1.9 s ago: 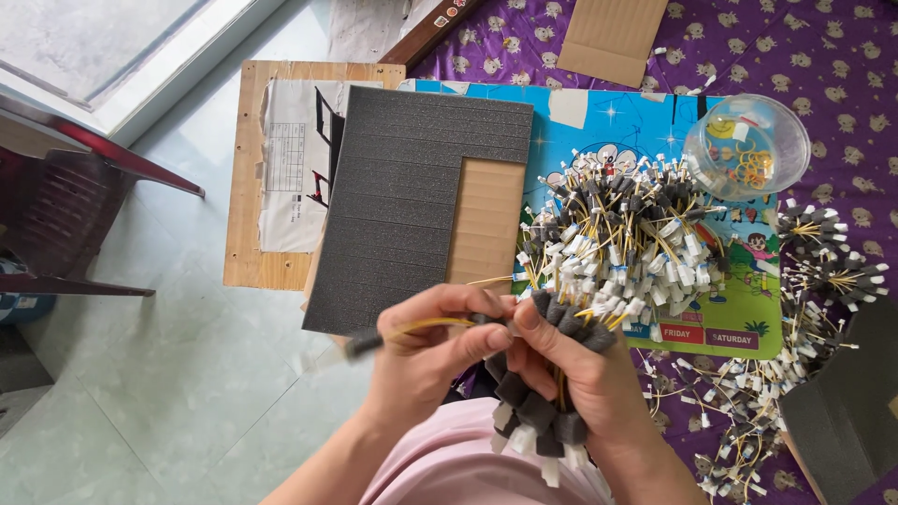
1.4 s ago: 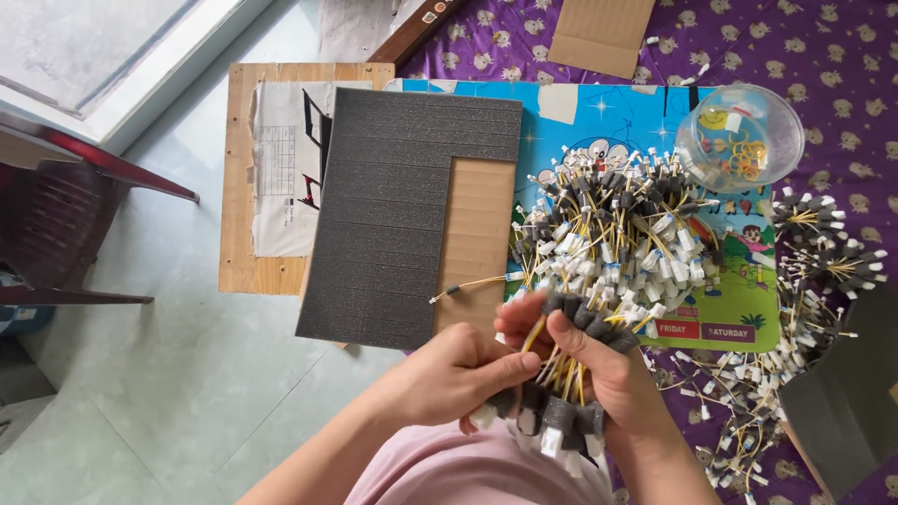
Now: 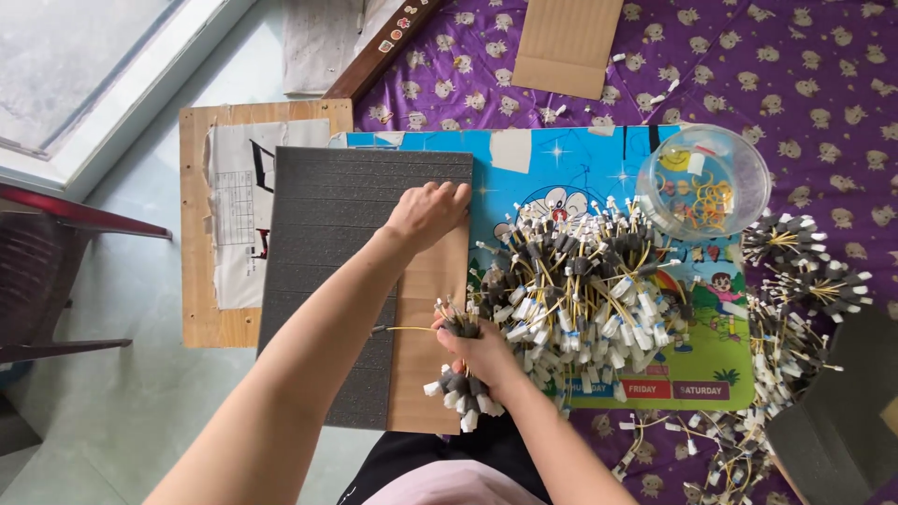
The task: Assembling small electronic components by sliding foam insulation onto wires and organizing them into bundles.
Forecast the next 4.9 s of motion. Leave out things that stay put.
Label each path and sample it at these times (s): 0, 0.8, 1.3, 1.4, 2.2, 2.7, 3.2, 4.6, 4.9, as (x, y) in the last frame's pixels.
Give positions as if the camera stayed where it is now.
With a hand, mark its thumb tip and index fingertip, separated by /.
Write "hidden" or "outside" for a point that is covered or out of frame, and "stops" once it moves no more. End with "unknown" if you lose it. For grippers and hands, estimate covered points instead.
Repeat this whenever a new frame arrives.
bundle of foam-wrapped yellow wires: (463, 368) (493, 423) (478, 469) (475, 471) (442, 499) (437, 497) outside outside outside
yellow wire with white connectors: (410, 328) (396, 367) (385, 400) (384, 397) (351, 416) (360, 411) outside (324, 446) (328, 458)
dark grey foam strip: hidden (412, 348) (392, 493) (385, 491) (373, 463) (390, 443) (386, 467) stops
left hand: (459, 213)/(456, 198) (410, 361)/(418, 329) (401, 483)/(403, 481) (397, 478)/(396, 478) (379, 462)/(382, 480) (398, 430)/(386, 462) (351, 433)/(389, 426) outside/(393, 425) outside/(386, 404)
right hand: (434, 328)/(436, 322) (483, 381)/(468, 358) (442, 420)/(433, 397) (440, 420)/(431, 396) (407, 453)/(419, 450) (399, 469)/(417, 465) (424, 497)/(440, 461) (414, 487)/(423, 474) (423, 476)/(431, 458)

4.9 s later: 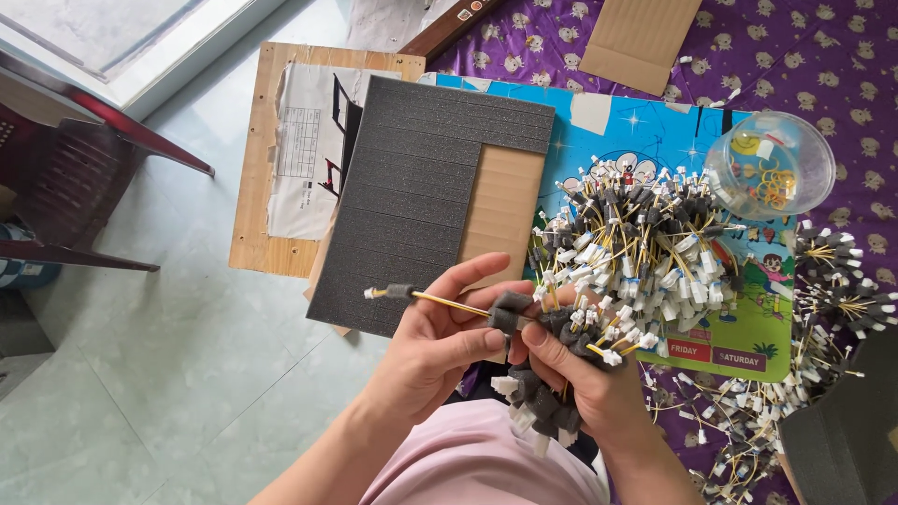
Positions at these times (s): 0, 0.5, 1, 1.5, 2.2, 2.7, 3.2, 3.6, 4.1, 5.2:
bundle of foam-wrapped yellow wires: (567, 368) (563, 374) (564, 357) (630, 354) (699, 318) (598, 337) (516, 301) (525, 307) (554, 343) (543, 348)
yellow wire with white connectors: (446, 302) (440, 339) (478, 296) hidden hidden hidden hidden hidden hidden hidden
yellow wire with white connectors: hidden hidden hidden hidden (683, 239) (520, 221) (477, 259) (482, 253) (521, 235) (446, 253)
dark grey foam strip: (508, 311) (510, 318) (470, 362) hidden hidden hidden hidden hidden hidden hidden
dark grey foam strip: hidden hidden hidden hidden hidden hidden hidden (422, 64) (480, 255) (469, 280)
left hand: (503, 343)/(505, 263) (506, 343)/(504, 290) (488, 330)/(504, 329) (560, 279)/(553, 282) (669, 235)/(666, 234) (536, 179)/(530, 193) (532, 141)/(547, 122) (403, 28)/outside (514, 286)/(501, 225) (471, 292)/(459, 312)
right hand: (530, 330)/(536, 319) (537, 307)/(530, 354) (549, 298)/(527, 281) (607, 321)/(633, 333) (684, 278)/(691, 262) (565, 315)/(557, 300) (496, 284)/(516, 234) (510, 276)/(507, 244) (551, 307)/(512, 261) (528, 294)/(517, 286)

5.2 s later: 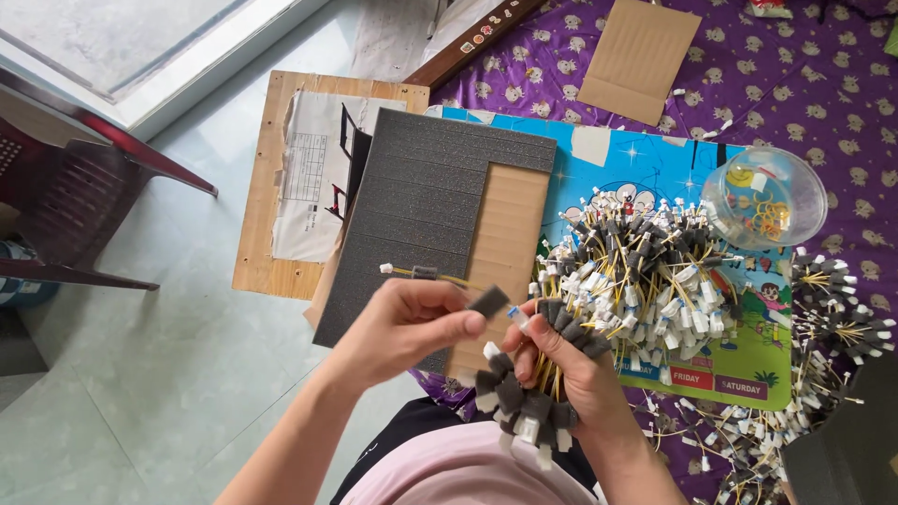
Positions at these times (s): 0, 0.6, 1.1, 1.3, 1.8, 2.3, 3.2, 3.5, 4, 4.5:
bundle of foam-wrapped yellow wires: (550, 376) (543, 375) (538, 384) (544, 382) (562, 401) (565, 392) (579, 387) stops
yellow wire with white connectors: (455, 281) (460, 265) (448, 283) (452, 275) (433, 381) (446, 368) (451, 305) (444, 330) (444, 347) (445, 296)
dark grey foam strip: (480, 310) (499, 307) (498, 319) (503, 306) (488, 335) (503, 323) (529, 311) (515, 323) (517, 333) (502, 360)
left hand: (482, 322)/(470, 340) (500, 317)/(470, 343) (504, 311)/(479, 339) (496, 313)/(486, 340) (484, 335)/(508, 306) (490, 314)/(502, 257) (499, 359)/(539, 297) (495, 362)/(502, 259) (521, 366)/(531, 309) (504, 358)/(495, 349)
right hand: (535, 322)/(523, 314) (533, 320)/(517, 309) (516, 332)/(503, 323) (536, 318)/(522, 313) (539, 350)/(527, 354) (525, 333)/(539, 372) (560, 332)/(555, 340) (548, 342)/(548, 350) (552, 320)/(543, 348) (546, 339)/(539, 305)

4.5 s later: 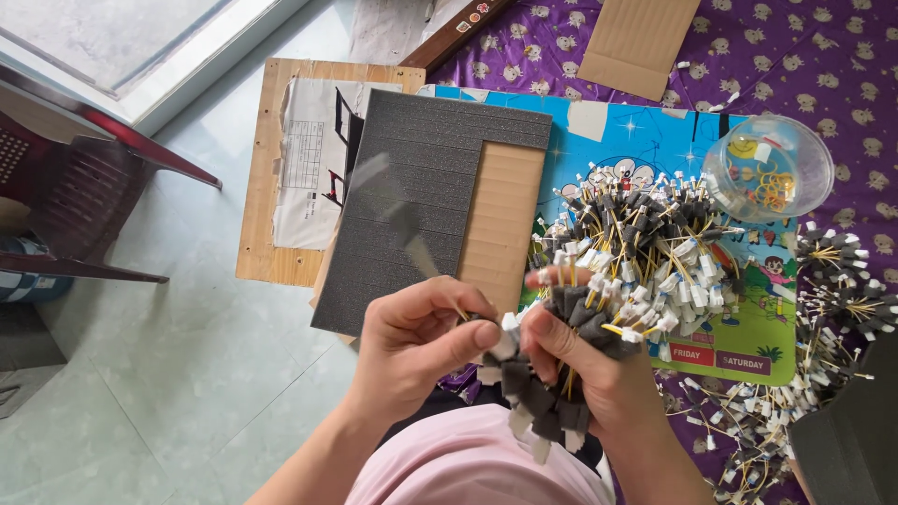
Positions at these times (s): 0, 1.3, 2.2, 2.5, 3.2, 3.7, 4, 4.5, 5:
bundle of foam-wrapped yellow wires: (570, 365) (634, 372) (516, 303) (547, 290) (561, 346) (547, 361) (547, 359) (548, 358) (536, 358)
yellow wire with white connectors: hidden (536, 257) (475, 240) (559, 205) (519, 238) (474, 267) (473, 266) (470, 253) (461, 255)
dark grey foam strip: hidden hidden (488, 95) (453, 83) (457, 313) (412, 337) (489, 311) (498, 293) (486, 291)
left hand: (492, 334)/(484, 327) (521, 252)/(519, 258) (475, 56)/(505, 16) (447, 73)/(445, 70) (474, 301)/(469, 315) (438, 322)/(418, 343) (488, 312)/(449, 328) (494, 301)/(468, 320) (490, 294)/(449, 317)
right hand: (537, 316)/(532, 282) (600, 337)/(583, 324) (499, 273)/(490, 274) (538, 253)/(530, 245) (540, 305)/(519, 300) (512, 326)/(504, 303) (525, 307)/(503, 294) (522, 302)/(503, 292) (507, 302)/(489, 293)

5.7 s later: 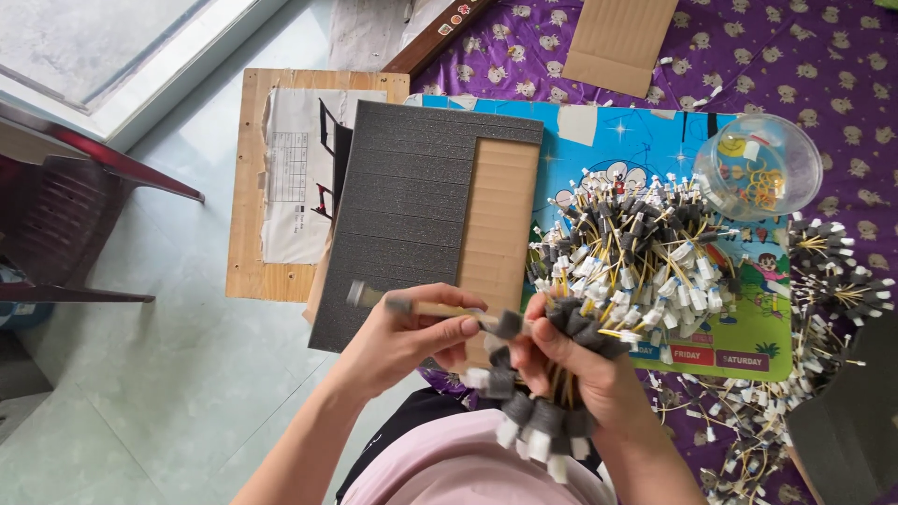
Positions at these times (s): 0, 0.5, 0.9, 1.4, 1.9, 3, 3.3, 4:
bundle of foam-wrapped yellow wires: (561, 379) (562, 388) (575, 359) (578, 370) (570, 369) (561, 376) (606, 376) (648, 338)
yellow wire with white connectors: (442, 310) (444, 374) (484, 283) (463, 278) (439, 310) (515, 342) hidden hidden
dark grey foam strip: (502, 325) (485, 317) (526, 309) (522, 293) (507, 312) (499, 404) hidden hidden
left hand: (474, 327)/(485, 311) (477, 293)/(489, 239) (520, 353)/(522, 350) (505, 344)/(519, 312) (511, 347)/(525, 290) (523, 381)/(465, 397) (536, 319)/(509, 355) (559, 243)/(553, 245)
right hand: (537, 328)/(535, 322) (513, 344)/(516, 348) (550, 292)/(545, 320) (554, 318)/(547, 332) (534, 327)/(539, 315) (536, 325)/(509, 287) (589, 335)/(561, 310) (608, 288)/(611, 299)

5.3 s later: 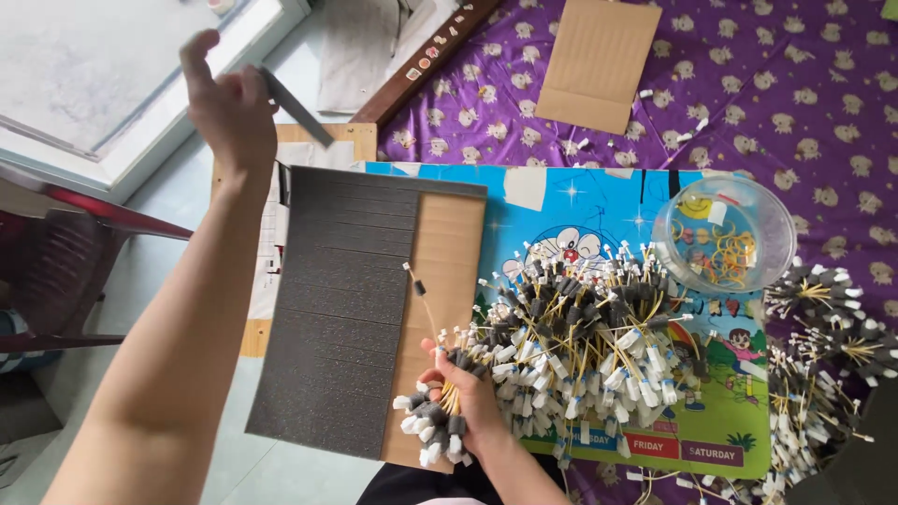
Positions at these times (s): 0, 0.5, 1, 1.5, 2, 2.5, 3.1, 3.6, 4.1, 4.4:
bundle of foam-wrapped yellow wires: (449, 396) (465, 458) outside outside outside outside outside outside outside outside
yellow wire with white connectors: (429, 311) (455, 327) (368, 431) (332, 435) (337, 436) (362, 410) outside (349, 425) (303, 485) (301, 487)
dark grey foam strip: (296, 108) (368, 402) outside (352, 488) (366, 481) (368, 481) outside (383, 492) outside outside
left hand: (245, 73)/(221, 42) (404, 437)/(392, 353) outside (356, 496)/outside (375, 477)/outside outside outside/(347, 467) outside outside/(373, 416) outside/(364, 421)
right hand: (432, 357)/(423, 346) (458, 400)/(442, 386) (423, 460)/(428, 432) (392, 489)/(409, 464) outside/(398, 485) (426, 481)/(419, 474) outside (433, 491)/(444, 477) outside outside/(415, 492)

